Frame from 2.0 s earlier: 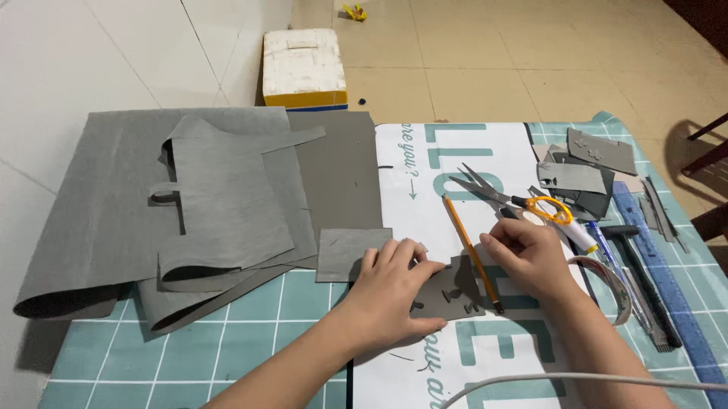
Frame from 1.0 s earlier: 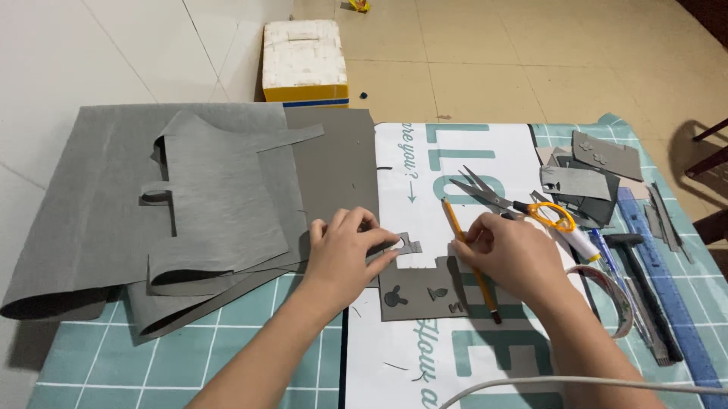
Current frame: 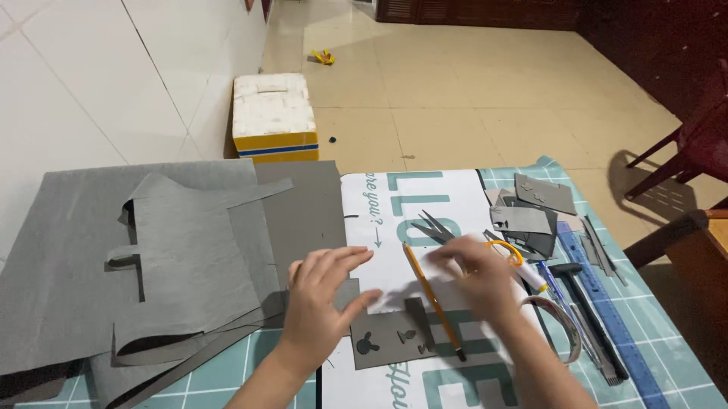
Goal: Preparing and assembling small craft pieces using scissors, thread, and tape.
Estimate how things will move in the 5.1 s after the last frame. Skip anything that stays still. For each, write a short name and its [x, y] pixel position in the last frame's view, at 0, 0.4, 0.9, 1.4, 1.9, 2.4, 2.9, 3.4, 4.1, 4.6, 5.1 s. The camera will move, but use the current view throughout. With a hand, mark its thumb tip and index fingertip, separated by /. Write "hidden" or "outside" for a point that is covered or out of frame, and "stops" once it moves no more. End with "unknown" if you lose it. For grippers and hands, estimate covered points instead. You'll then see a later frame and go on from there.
small grey cut-out scrap: [493, 255] [570, 236] [596, 245] stops
black rabbit-head cutout: [366, 344] [366, 344] [366, 344] [366, 344] [375, 331] [377, 329] [379, 326] [379, 329] stops
black flower-bud cutout: [407, 335] [407, 335] [407, 335] [408, 327] [411, 327] [415, 322] [419, 318] [417, 319] [412, 309] [414, 312] [415, 322]
left hand: [383, 297]/[372, 253] [368, 296]/[375, 294] [376, 311]/[378, 301] [370, 367]/[375, 317] [373, 343]/[363, 330] [380, 349]/[378, 319] [382, 339]/[374, 327] [383, 340]/[373, 325] [388, 342]/[382, 316] [383, 344]/[373, 324] [378, 343]/[371, 328]
right hand: [438, 262]/[433, 258] [585, 246]/[591, 245] [618, 240]/[657, 242] [424, 344]/[419, 326] [423, 341]/[422, 326] [426, 335]/[430, 313] [428, 336]/[420, 316] [431, 340]/[428, 316] [450, 346]/[448, 338] [424, 328]/[420, 305] [420, 343]/[439, 321]

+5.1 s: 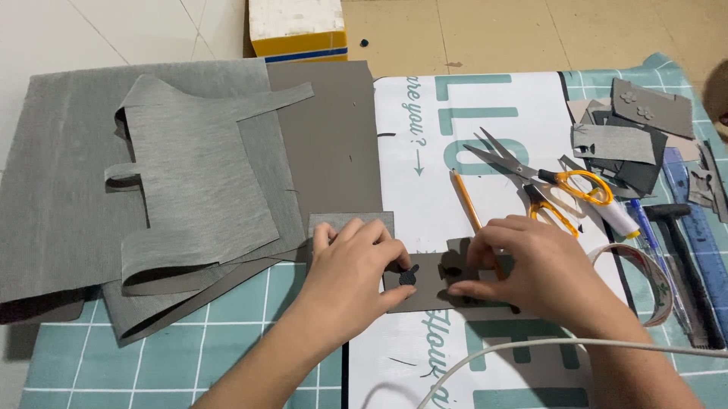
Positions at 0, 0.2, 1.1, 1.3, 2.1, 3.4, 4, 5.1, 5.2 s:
black crown-shaped cutout: [470, 295] [470, 295] [470, 295] [470, 295] [476, 292] hidden hidden [486, 326] [486, 326]
left hand: [409, 293]/[401, 276] [410, 292]/[403, 275] [414, 290]/[405, 275] [411, 283]/[403, 272] [431, 305]/[426, 305] [388, 245]/[395, 247] [409, 310]/[403, 283] [375, 239]/[368, 228] [374, 238]/[368, 228]
right hand: [457, 295]/[481, 272] [463, 282]/[461, 270] [479, 278]/[481, 272] [494, 291]/[489, 281] [486, 304]/[483, 293] [522, 245]/[516, 227] [455, 296]/[458, 285] [514, 270]/[518, 262] [520, 268]/[525, 267]

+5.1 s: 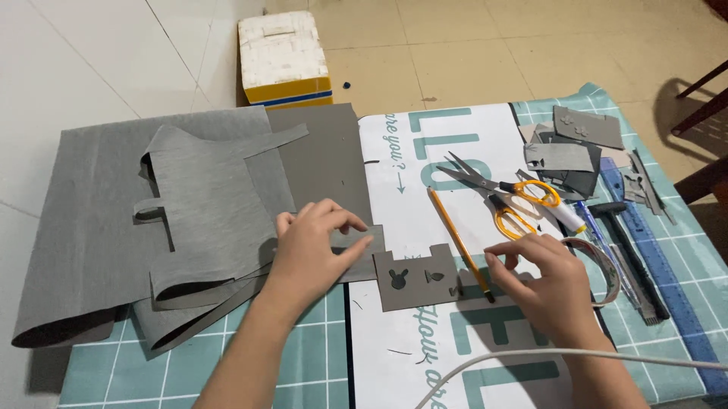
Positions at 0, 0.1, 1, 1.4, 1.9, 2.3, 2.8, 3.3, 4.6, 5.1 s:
dark grey notched card: [417, 281] [417, 281] [417, 281] [417, 281] [423, 283] [419, 283] [431, 281] [422, 276] [426, 260] [437, 268]
black flower-bud cutout: [435, 276] [435, 276] [435, 276] [435, 276] [435, 276] [431, 266] [453, 246] hidden [465, 243] [465, 243]
left hand: [369, 243]/[362, 235] [367, 243]/[362, 235] [382, 286]/[374, 273] [405, 287]/[395, 267] [410, 299]/[397, 286] [418, 298]/[399, 286] [418, 303]/[406, 267] [398, 285]/[406, 268] [403, 273]/[395, 267] [389, 246]/[388, 245]
right hand: [487, 263]/[491, 256] [492, 261]/[497, 261] [482, 271]/[495, 269] [476, 270]/[487, 258] [461, 272]/[465, 264] [438, 278]/[443, 273] [464, 255]/[468, 249] [508, 218]/[509, 220] [511, 192]/[518, 192] [529, 197]/[527, 211]

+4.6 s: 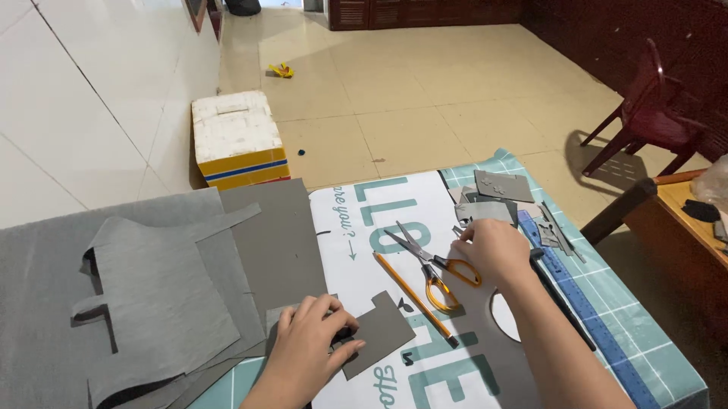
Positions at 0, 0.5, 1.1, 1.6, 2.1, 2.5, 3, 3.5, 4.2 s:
dark grey notched card: [378, 334] [377, 357] stops
needle with white thread: hidden hidden [370, 311] [390, 312] [402, 302] [397, 299] [402, 296] [404, 293] [409, 296]
left hand: [361, 343]/[354, 336] [343, 319]/[343, 317] [363, 321]/[373, 327] [388, 358]/[390, 357] [380, 346]/[381, 353] [376, 351]/[372, 350] [383, 354]/[375, 352] [378, 349]/[377, 347] [377, 346]/[381, 347]
right hand: [459, 248]/[467, 246] [475, 252]/[476, 265] [375, 304]/[369, 310] [404, 264]/[393, 264] [434, 247]/[424, 246] [428, 250]/[421, 237] [435, 247]/[431, 236] [444, 244]/[439, 234] [447, 243]/[442, 229]

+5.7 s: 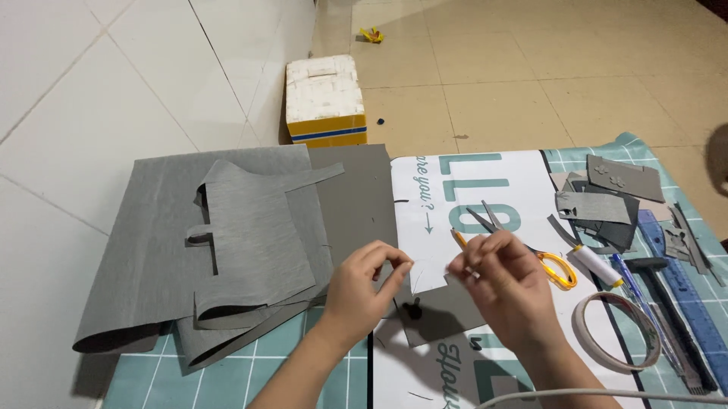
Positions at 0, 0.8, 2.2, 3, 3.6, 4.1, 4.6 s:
needle with white thread: [423, 273] [406, 265] [431, 264] [418, 254] [415, 253] [416, 253] hidden
left hand: [407, 268]/[408, 268] [401, 262]/[408, 259] [437, 285]/[442, 278] [415, 264]/[421, 271] [416, 265]/[421, 271] [415, 263]/[422, 271] [366, 242]/[372, 236]
right hand: [486, 262]/[487, 255] [429, 283]/[426, 284] [439, 273]/[436, 273] [423, 282]/[420, 282] [424, 281]/[423, 281] [425, 278]/[422, 279] [461, 242]/[458, 239]

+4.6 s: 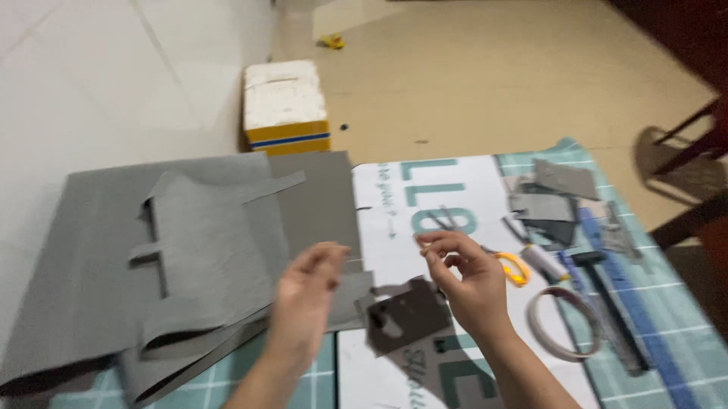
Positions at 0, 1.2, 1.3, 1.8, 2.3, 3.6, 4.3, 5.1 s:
white thread spool with yellow ends: [546, 264] [546, 264] [546, 264] [526, 284] [454, 325] [334, 280] [330, 294] [358, 280]
left hand: [331, 261]/[338, 254] [330, 259]/[335, 255] [351, 274]/[352, 273] [360, 305]/[356, 309] [379, 292]/[377, 294] [339, 255]/[356, 251] [364, 271]/[370, 265] [373, 273]/[391, 295]
right hand: [427, 258]/[425, 255] [596, 235]/[603, 233] [605, 246]/[603, 218] [531, 271]/[555, 265] [478, 292]/[486, 284] [626, 220]/[631, 232] [398, 279]/[389, 259] [392, 296]/[392, 286]

